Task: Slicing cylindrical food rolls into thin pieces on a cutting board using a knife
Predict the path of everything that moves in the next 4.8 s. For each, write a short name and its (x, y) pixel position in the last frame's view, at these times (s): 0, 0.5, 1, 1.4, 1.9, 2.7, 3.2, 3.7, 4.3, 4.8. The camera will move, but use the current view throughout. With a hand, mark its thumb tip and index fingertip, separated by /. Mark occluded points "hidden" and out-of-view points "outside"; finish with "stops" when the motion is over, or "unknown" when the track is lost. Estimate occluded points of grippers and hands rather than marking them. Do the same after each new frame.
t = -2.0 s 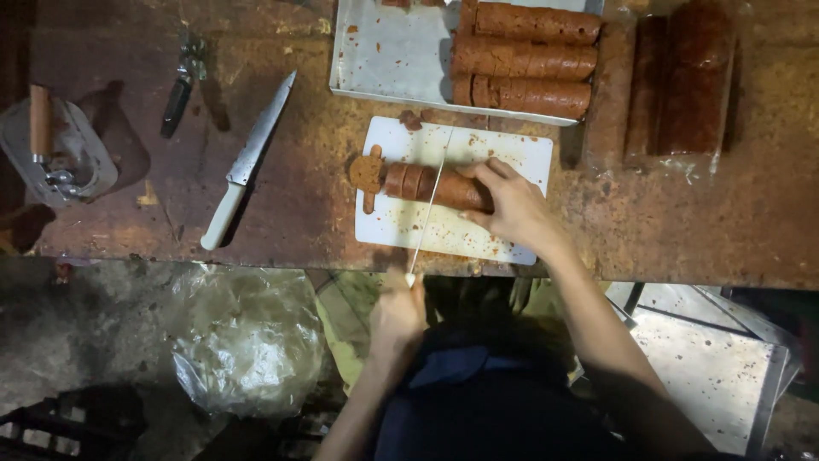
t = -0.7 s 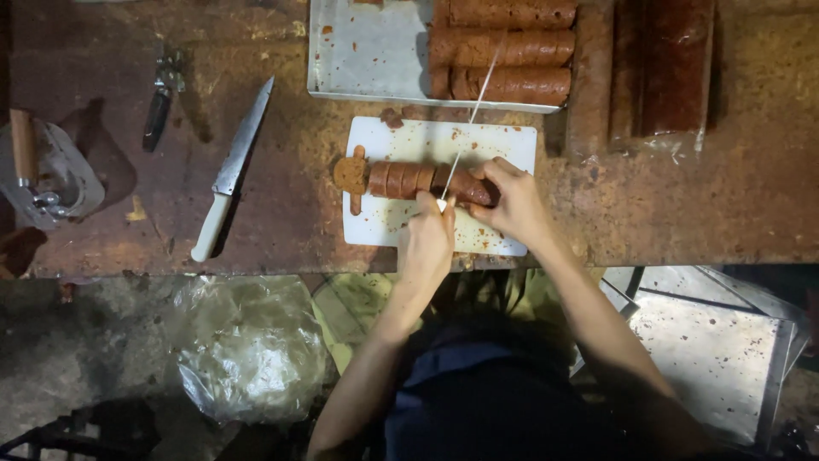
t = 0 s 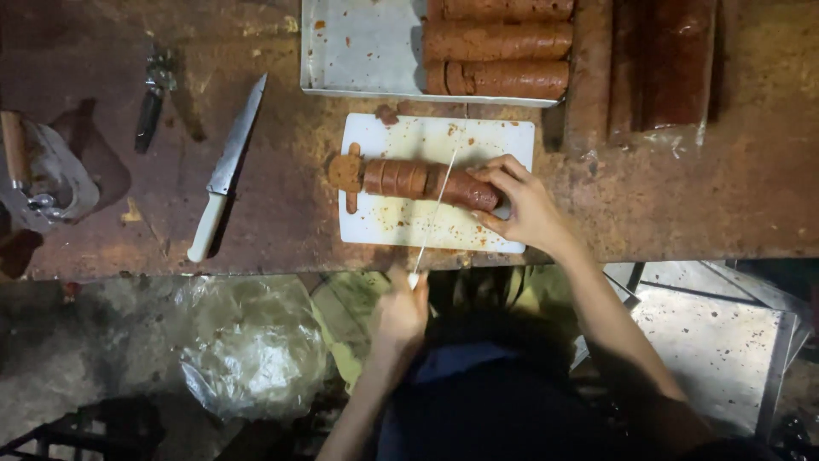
white-handled knife with dark blade: (425, 237) (467, 182) (437, 251) (497, 165) (449, 258) (290, 132) (293, 98) stops
reddish-brown food roll: (430, 182) (430, 180) (433, 179) (429, 178) (432, 184) (424, 181) (424, 182) outside outside outside
left hand: (429, 276)/(407, 278) (460, 227)/(442, 225) (431, 292)/(405, 284) (485, 217)/(467, 222) (438, 299)/(417, 305) (359, 199)/(323, 171) (402, 177)/(389, 124) unknown
right hand: (471, 216)/(474, 180) (476, 208)/(488, 184) (487, 218)/(492, 181) (486, 210)/(498, 183) (508, 208)/(519, 179) (476, 214)/(470, 166) (465, 203)/(465, 158) outside outside outside

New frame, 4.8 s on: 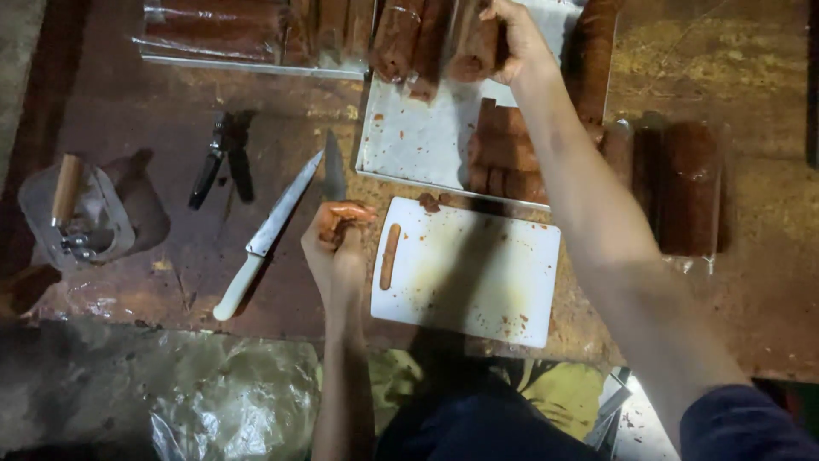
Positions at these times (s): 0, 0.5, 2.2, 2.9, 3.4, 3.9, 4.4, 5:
white-handled knife with dark blade: (335, 179) (335, 179) (335, 179) (336, 262) (426, 278) (429, 275) (407, 365) (453, 277)
reddish-brown food roll: (476, 36) (455, 285) (480, 296) (469, 297) (472, 286) (475, 289) (471, 290) (472, 284)
clear plastic wrapper: (476, 38) (451, 298) hidden hidden hidden hidden hidden hidden
left hand: (353, 228)/(366, 221) (383, 279)/(416, 259) outside/(267, 440) (363, 279)/(335, 267) (423, 308)/(402, 300) (426, 300)/(409, 301) (409, 397)/(385, 390) (443, 304)/(426, 306)
right hand: (480, 24)/(477, 17) (466, 288)/(427, 275) (458, 308)/(455, 254) (446, 322)/(436, 271) (436, 301)/(441, 268) (436, 301)/(442, 267) (440, 303)/(443, 268) (453, 303)/(461, 269)

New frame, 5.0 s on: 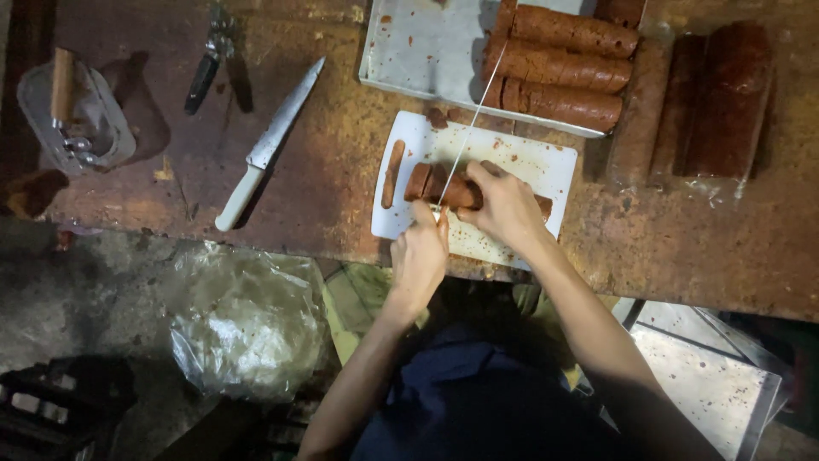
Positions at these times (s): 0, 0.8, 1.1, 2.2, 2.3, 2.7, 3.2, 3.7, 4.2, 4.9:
white-handled knife with dark blade: (454, 164) (415, 257) (453, 185) (466, 198) (481, 172) (458, 218) (451, 235) (496, 184) (454, 261) (505, 198)
left hand: (447, 215)/(429, 219) (414, 304)/(389, 305) (448, 231)/(428, 234) (457, 248)/(440, 253) (469, 220)/(451, 226) (451, 256)/(434, 265) (440, 279)/(421, 284) (478, 232)/(457, 232) (441, 298)/(419, 306) (482, 243)/(460, 248)
right hand: (457, 218)/(467, 183) (464, 224)/(466, 176) (474, 220)/(484, 184) (480, 226)/(491, 189) (477, 223)/(489, 188) (477, 219)/(485, 190) (488, 231)/(502, 190) (490, 224)/(503, 193) (491, 234)/(509, 193) (503, 229)/(515, 198)

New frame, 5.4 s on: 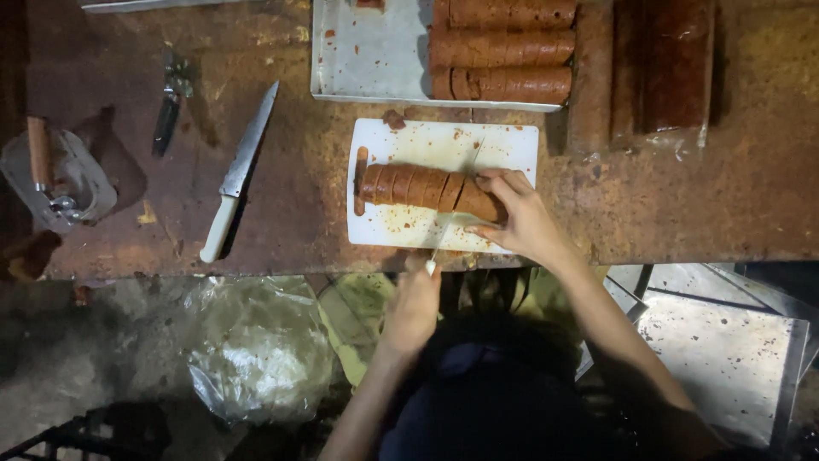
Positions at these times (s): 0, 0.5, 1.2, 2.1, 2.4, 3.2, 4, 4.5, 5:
white-handled knife with dark blade: (443, 234) (483, 186) (449, 247) (500, 194) (479, 224) (351, 221) (317, 170) stops
reddish-brown food roll: (433, 190) (428, 190) (432, 190) (434, 190) (433, 192) (435, 192) (431, 160) outside outside
left hand: (438, 269)/(425, 285) (472, 236)/(451, 242) (443, 284)/(422, 290) (484, 242)/(464, 246) (466, 265)/(445, 266) (379, 229)/(350, 233) (414, 178)/(414, 130) outside outside
right hand: (470, 228)/(476, 190) (477, 223)/(485, 206) (480, 219)/(491, 198) (491, 225)/(501, 198) (493, 226)/(501, 207) (493, 238)/(500, 178) (464, 193)/(462, 147) outside outside

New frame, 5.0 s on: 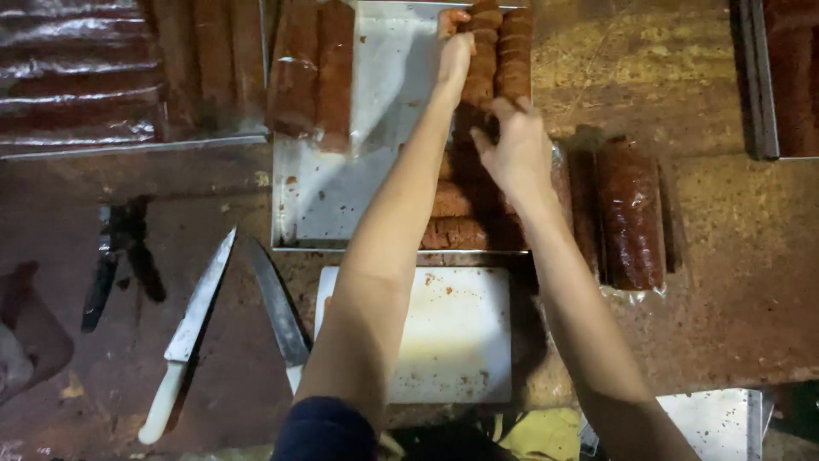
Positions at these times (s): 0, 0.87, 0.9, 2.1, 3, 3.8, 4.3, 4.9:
white-handled knife with dark blade: (284, 327) (284, 327) (284, 327) (284, 327) (284, 327) (333, 344) (349, 324) (335, 430)
reddish-brown food roll: (480, 58) (460, 124) stops
reddish-brown food roll: (335, 77) (346, 101) (344, 106) (431, 314) (402, 375) (397, 364) stops
clear plastic wrapper: (335, 77) (345, 108) (343, 113) outside hidden hidden hidden hidden
left hand: (468, 46)/(466, 19) (304, 401)/(317, 388) (302, 400)/(314, 385) outside outside (339, 408)/(327, 405) (351, 383)/(337, 384) outside
right hand: (478, 131)/(486, 108) (339, 129)/(348, 121) (345, 154)/(347, 130) (425, 323)/(429, 275) (402, 395)/(382, 343) (363, 380)/(360, 343) (365, 381)/(366, 348) (371, 394)/(366, 350)

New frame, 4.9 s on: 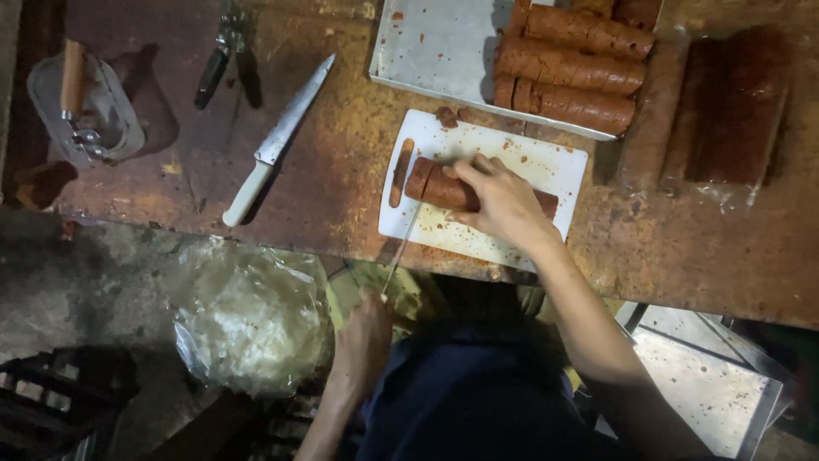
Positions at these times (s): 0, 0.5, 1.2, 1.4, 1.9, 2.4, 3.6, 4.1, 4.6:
white-handled knife with dark blade: (399, 256) (451, 155) (418, 247) (448, 188) (453, 207) (437, 238) (472, 222) (509, 176) (452, 268)
left hand: (396, 300)/(372, 299) (447, 203)/(429, 210) (404, 301)/(403, 287) (446, 243)/(429, 245) (449, 241)/(431, 242) (431, 287)/(414, 291) (459, 275)/(439, 269) (499, 218)/(477, 223) (444, 307)/(424, 315)
right hand: (447, 222)/(452, 180) (460, 215)/(468, 181) (473, 225)/(472, 179) (472, 221)/(485, 181) (474, 215)/(486, 179) (496, 229)/(495, 182) (504, 233)/(517, 193) (506, 226)/(519, 191) (504, 226)/(523, 190)

